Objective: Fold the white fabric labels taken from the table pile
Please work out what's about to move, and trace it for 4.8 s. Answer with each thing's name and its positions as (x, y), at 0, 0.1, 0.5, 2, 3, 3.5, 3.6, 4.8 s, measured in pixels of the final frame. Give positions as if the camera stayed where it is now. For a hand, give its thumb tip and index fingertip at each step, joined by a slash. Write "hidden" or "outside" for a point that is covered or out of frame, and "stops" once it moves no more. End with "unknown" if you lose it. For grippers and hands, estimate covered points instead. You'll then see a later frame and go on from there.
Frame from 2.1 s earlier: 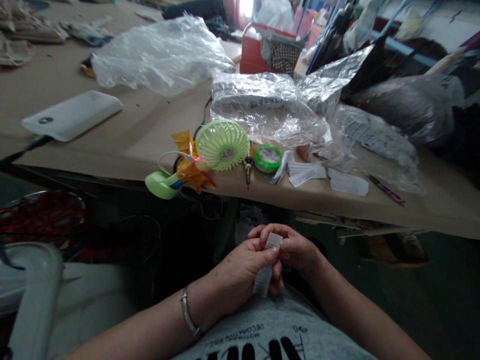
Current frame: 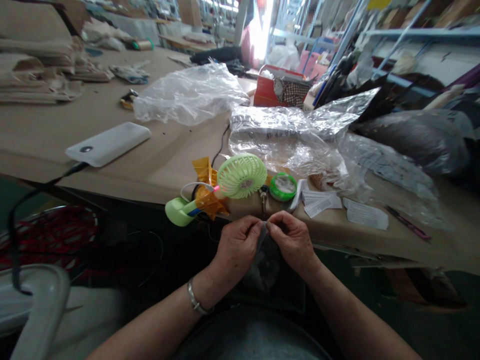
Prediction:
white fabric label bundle: hidden hidden hidden hidden (301, 217) (293, 247) (290, 250) (292, 256)
left hand: (262, 227)/(267, 232) (262, 226)/(267, 231) (261, 223)/(266, 229) (263, 245)/(265, 242) (300, 233)/(303, 240) (302, 235)/(305, 237) (300, 238)/(301, 239) (302, 243)/(304, 244)
right hand: (269, 225)/(269, 230) (269, 225)/(269, 229) (269, 223)/(269, 227) (315, 202)/(310, 201) (308, 234)/(303, 235) (315, 234)/(312, 217) (315, 223)/(313, 210) (307, 271)/(300, 260)

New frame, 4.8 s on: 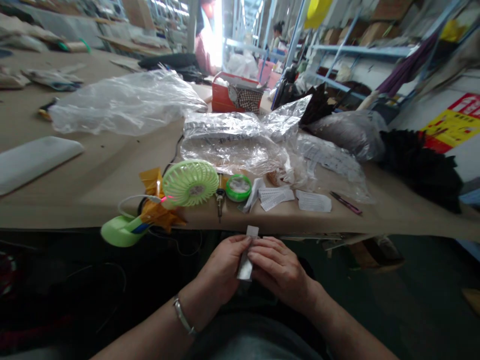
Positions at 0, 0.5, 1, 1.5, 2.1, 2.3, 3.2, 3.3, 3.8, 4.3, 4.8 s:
white fabric label bundle: (247, 254) (248, 257) (245, 261) (242, 263) (248, 282) (246, 287) (235, 279) (234, 278) (224, 274) (220, 244) (218, 237)
left hand: (257, 239)/(259, 240) (255, 242)/(258, 243) (260, 249)/(259, 248) (254, 244)/(254, 248) (259, 259)/(264, 271) (260, 266)/(263, 277) (247, 255)/(252, 263) (244, 255)/(250, 261) (234, 251)/(239, 261) (221, 238)/(227, 237) (216, 231)/(223, 234)
right hand: (261, 265)/(253, 256) (312, 221)/(307, 214) (251, 268)/(244, 273) (247, 274)/(241, 278) (260, 271)/(245, 252) (258, 273)/(249, 261) (249, 251)/(244, 243) (245, 249)/(245, 251) (232, 244)/(235, 247) (224, 232)/(227, 237) (224, 227)/(225, 230)

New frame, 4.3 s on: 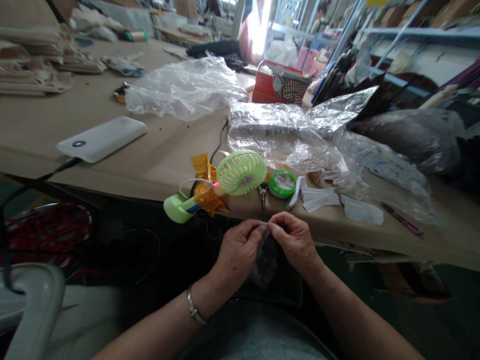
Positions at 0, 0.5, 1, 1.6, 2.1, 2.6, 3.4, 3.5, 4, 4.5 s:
left hand: (266, 230)/(271, 230) (261, 222)/(267, 227) (261, 220)/(266, 225) (261, 226)/(267, 232) (264, 243)/(267, 241) (275, 242)/(278, 246) (294, 233)/(297, 235) (294, 233)/(297, 235) (298, 237)/(298, 238) (294, 239)/(296, 239)
right hand: (269, 225)/(271, 230) (268, 220)/(268, 223) (268, 219)/(267, 222) (277, 229)/(277, 230) (289, 215)/(294, 202) (300, 217)/(295, 216) (312, 218)/(310, 208) (317, 219)/(311, 215) (295, 267)/(285, 269) (317, 254)/(315, 238)

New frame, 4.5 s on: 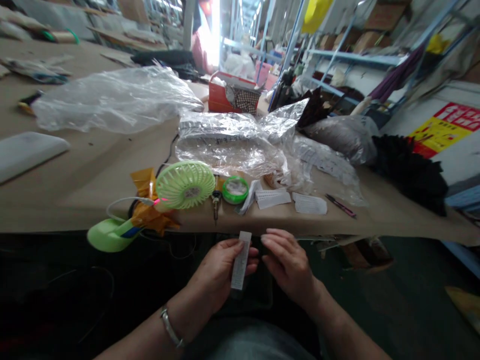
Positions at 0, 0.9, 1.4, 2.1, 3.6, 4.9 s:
white fabric label bundle: (241, 261) (238, 264) (232, 267) (234, 278) (227, 285) (217, 239)
left hand: (249, 244)/(251, 243) (253, 250)/(253, 249) (244, 250)/(242, 251) (244, 257)/(250, 262) (240, 266)/(244, 275) (214, 237)/(221, 241)
right hand: (269, 254)/(265, 239) (247, 268)/(238, 271) (239, 275)/(230, 279) (243, 253)/(246, 255) (240, 266)/(234, 248) (221, 234)/(222, 239)

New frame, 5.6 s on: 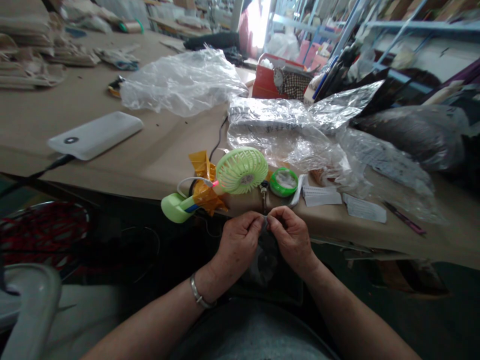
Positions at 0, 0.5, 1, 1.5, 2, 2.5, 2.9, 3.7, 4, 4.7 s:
white fabric label: hidden hidden hidden hidden (297, 229) (286, 248) (286, 249) (286, 253) (287, 253) (336, 223)
white fabric label: hidden hidden hidden hidden hidden hidden (327, 199) (350, 195) (363, 195) (366, 194)
left hand: (262, 221)/(268, 228) (263, 218)/(268, 227) (265, 233)/(268, 229) (269, 242)/(273, 243) (301, 225)/(305, 231) (294, 236)/(297, 239) (294, 237)/(297, 240) (295, 240)/(295, 243) (296, 241)/(297, 244) (344, 207)/(342, 209)
right hand: (271, 219)/(270, 224) (271, 217)/(269, 221) (303, 219)/(301, 211) (296, 215)/(294, 210) (302, 246)/(297, 247) (313, 219)/(312, 206) (316, 217)/(315, 216) (372, 197)/(370, 201) (383, 199)/(385, 202) (392, 198)/(392, 200)

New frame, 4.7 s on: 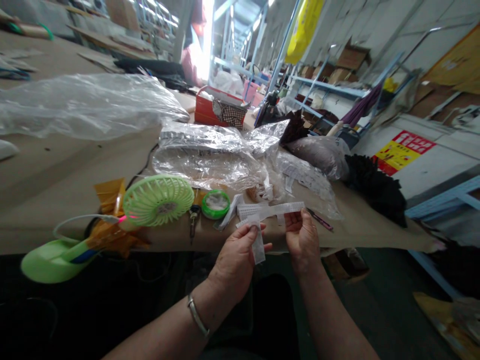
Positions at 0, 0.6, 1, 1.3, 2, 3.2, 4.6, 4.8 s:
white fabric label: (257, 241) (258, 241) (261, 253) (253, 260) (222, 316) (209, 318) hidden hidden
white fabric label: (286, 208) (294, 209) (287, 218) (276, 232) (253, 297) (224, 300) (217, 295) (208, 296)
left hand: (261, 225)/(262, 227) (261, 226)/(264, 225) (266, 238)/(269, 238) (261, 246)/(263, 247) (235, 301)/(241, 310) (223, 291)/(227, 292) (220, 280)/(222, 278) (218, 279)/(218, 275)
right hand: (301, 209)/(302, 210) (312, 210)/(312, 211) (304, 217)/(306, 217) (289, 230)/(290, 230) (250, 280)/(242, 280) (224, 291)/(224, 295) (213, 288)/(217, 295) (225, 285)/(224, 284)

